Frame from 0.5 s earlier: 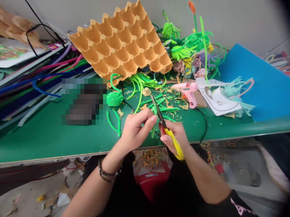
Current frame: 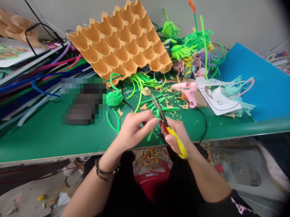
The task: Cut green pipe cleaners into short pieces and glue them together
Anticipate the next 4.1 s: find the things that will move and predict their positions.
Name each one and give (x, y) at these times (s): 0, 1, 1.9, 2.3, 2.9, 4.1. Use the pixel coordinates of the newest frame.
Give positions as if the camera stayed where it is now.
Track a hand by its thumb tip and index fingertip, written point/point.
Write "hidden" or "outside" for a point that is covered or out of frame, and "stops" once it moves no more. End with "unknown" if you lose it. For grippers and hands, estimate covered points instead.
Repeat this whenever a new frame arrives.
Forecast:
scissors with yellow and red handles: (166, 125) (172, 118) (186, 108) (167, 120) (160, 131) (162, 127)
short green pipe cleaner piece: (154, 124) (159, 124) (161, 124) (152, 113) (153, 115) (152, 117)
left hand: (158, 119)/(149, 130) (163, 122)/(154, 128) (165, 126)/(155, 127) (154, 112)/(150, 120) (154, 116)/(152, 126) (149, 110)/(148, 123)
right hand: (165, 138)/(165, 134) (162, 126)/(164, 122) (171, 110)/(175, 114) (154, 131)/(161, 126) (155, 146)/(153, 138) (155, 134)/(163, 139)

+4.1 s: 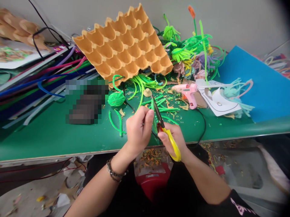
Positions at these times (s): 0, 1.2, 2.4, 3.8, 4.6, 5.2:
scissors with yellow and red handles: (163, 127) (166, 125) (187, 111) (164, 126) (164, 127) (167, 126)
short green pipe cleaner piece: (154, 117) (159, 119) (172, 133) (161, 121) (159, 120) (162, 123)
left hand: (151, 110)/(149, 122) (160, 115)/(156, 126) (177, 132)/(170, 137) (160, 117)/(151, 131) (159, 117)/(150, 131) (162, 119)/(152, 132)
right hand: (156, 133)/(164, 138) (166, 138)/(164, 138) (171, 121)/(168, 123) (155, 146)/(165, 134) (156, 140)/(168, 139) (170, 147)/(162, 136)

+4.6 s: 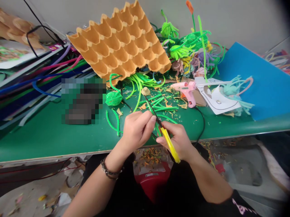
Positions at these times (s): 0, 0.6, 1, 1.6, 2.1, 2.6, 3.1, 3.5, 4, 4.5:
scissors with yellow and red handles: (162, 127) (164, 125) (165, 127) (167, 119) (171, 117) (186, 112) (202, 113) (198, 110) (217, 110) (214, 108)
short green pipe cleaner piece: (155, 119) (158, 122) (160, 125) (156, 122) (117, 121) (120, 122) stops
short green pipe cleaner piece: hidden hidden hidden hidden (160, 116) (160, 116) (169, 118) (158, 102) (192, 109) (190, 119)
left hand: (155, 116)/(146, 131) (158, 118)/(148, 131) (159, 119)/(150, 133) (154, 114)/(148, 129) (116, 120)/(109, 133) (150, 112)/(150, 111) (165, 116)/(162, 118) (157, 104)/(158, 104) (178, 116)/(180, 113) (182, 129)/(183, 123)
right hand: (152, 139)/(165, 138) (166, 147)/(160, 136) (164, 144)/(163, 139) (166, 135)/(161, 130) (169, 131)/(162, 126) (184, 123)/(171, 121) (201, 123)/(180, 120) (195, 119)/(179, 118) (192, 110)/(191, 113) (191, 110)/(192, 112)

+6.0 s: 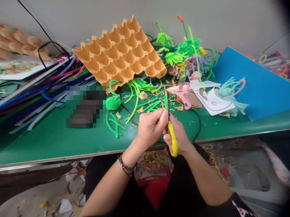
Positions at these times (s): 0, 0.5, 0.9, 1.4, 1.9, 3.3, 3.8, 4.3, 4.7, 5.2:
scissors with yellow and red handles: (169, 121) (168, 121) (168, 121) (168, 122) (167, 122) (170, 122) (171, 122) (179, 116) (180, 114) (173, 117)
short green pipe cleaner piece: (166, 105) (165, 105) (165, 106) (163, 106) (161, 105) (165, 108) (165, 107) (167, 107) (167, 108) (159, 97)
left hand: (168, 111)/(161, 128) (165, 109)/(160, 126) (168, 111)/(162, 129) (165, 110)/(159, 128) (162, 108)/(155, 126) (168, 114)/(162, 131) (165, 112)/(158, 129) (167, 112)/(160, 129) (170, 114)/(162, 119) (156, 104)/(157, 111)
right hand: (162, 137)/(160, 125) (164, 138)/(161, 128) (166, 140)/(162, 130) (166, 140)/(164, 132) (165, 137)/(166, 134) (171, 144)/(165, 134) (173, 144)/(166, 134) (176, 130)/(169, 130) (178, 129)/(167, 123) (169, 132)/(163, 125)

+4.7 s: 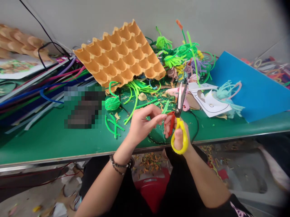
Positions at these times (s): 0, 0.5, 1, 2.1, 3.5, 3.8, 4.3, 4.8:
scissors with yellow and red handles: (178, 115) (171, 118) (167, 122) (168, 123) (171, 120) (169, 119) (171, 119) (167, 121)
short green pipe cleaner piece: (165, 109) (157, 98) (164, 108) (164, 108) (167, 108) (166, 107) (162, 108) (153, 107)
left hand: (168, 115)/(160, 120) (154, 105)/(156, 112) (163, 111)/(160, 120) (163, 112)/(159, 121) (165, 114)/(164, 122) (165, 114)/(163, 122) (159, 111)/(158, 118) (150, 108)/(149, 114)
right hand: (176, 130)/(165, 124) (167, 133)/(161, 126) (164, 141)/(159, 130) (165, 139)/(163, 136) (168, 128)/(163, 134) (163, 127)/(162, 132) (169, 132)/(164, 128) (165, 134)/(164, 131)

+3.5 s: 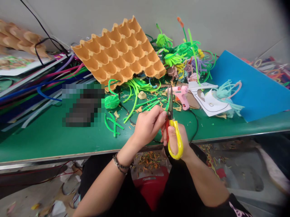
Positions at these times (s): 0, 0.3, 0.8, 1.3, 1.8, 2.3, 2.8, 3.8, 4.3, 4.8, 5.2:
scissors with yellow and red handles: (171, 119) (169, 118) (171, 118) (166, 120) (165, 122) (165, 122) (169, 117) (178, 118) (178, 116) (174, 113) (167, 118)
short green pipe cleaner piece: (167, 107) (166, 106) (162, 107) (153, 106) (151, 107) (151, 107) (129, 102) (120, 118) stops
short green pipe cleaner piece: hidden hidden hidden (159, 112) (159, 112) (159, 112) (159, 112) (159, 112) (162, 109) (158, 101) (164, 101)
left hand: (165, 113)/(164, 121) (165, 113)/(163, 120) (159, 109)/(158, 116) (150, 106)/(149, 112) (148, 107)/(146, 118) (146, 106)/(146, 117) (125, 104)/(127, 111) (156, 117)/(158, 113) (157, 111)/(153, 114) (156, 105)/(156, 104) (160, 106)/(162, 114)
right hand: (168, 126)/(162, 133) (163, 125)/(162, 131) (169, 130)/(163, 127) (165, 132)/(163, 130) (161, 135)/(163, 132) (163, 135)/(164, 134) (162, 124)/(168, 131) (170, 125)/(173, 130) (171, 123)/(173, 129) (168, 123)/(164, 121) (159, 127)/(161, 125)

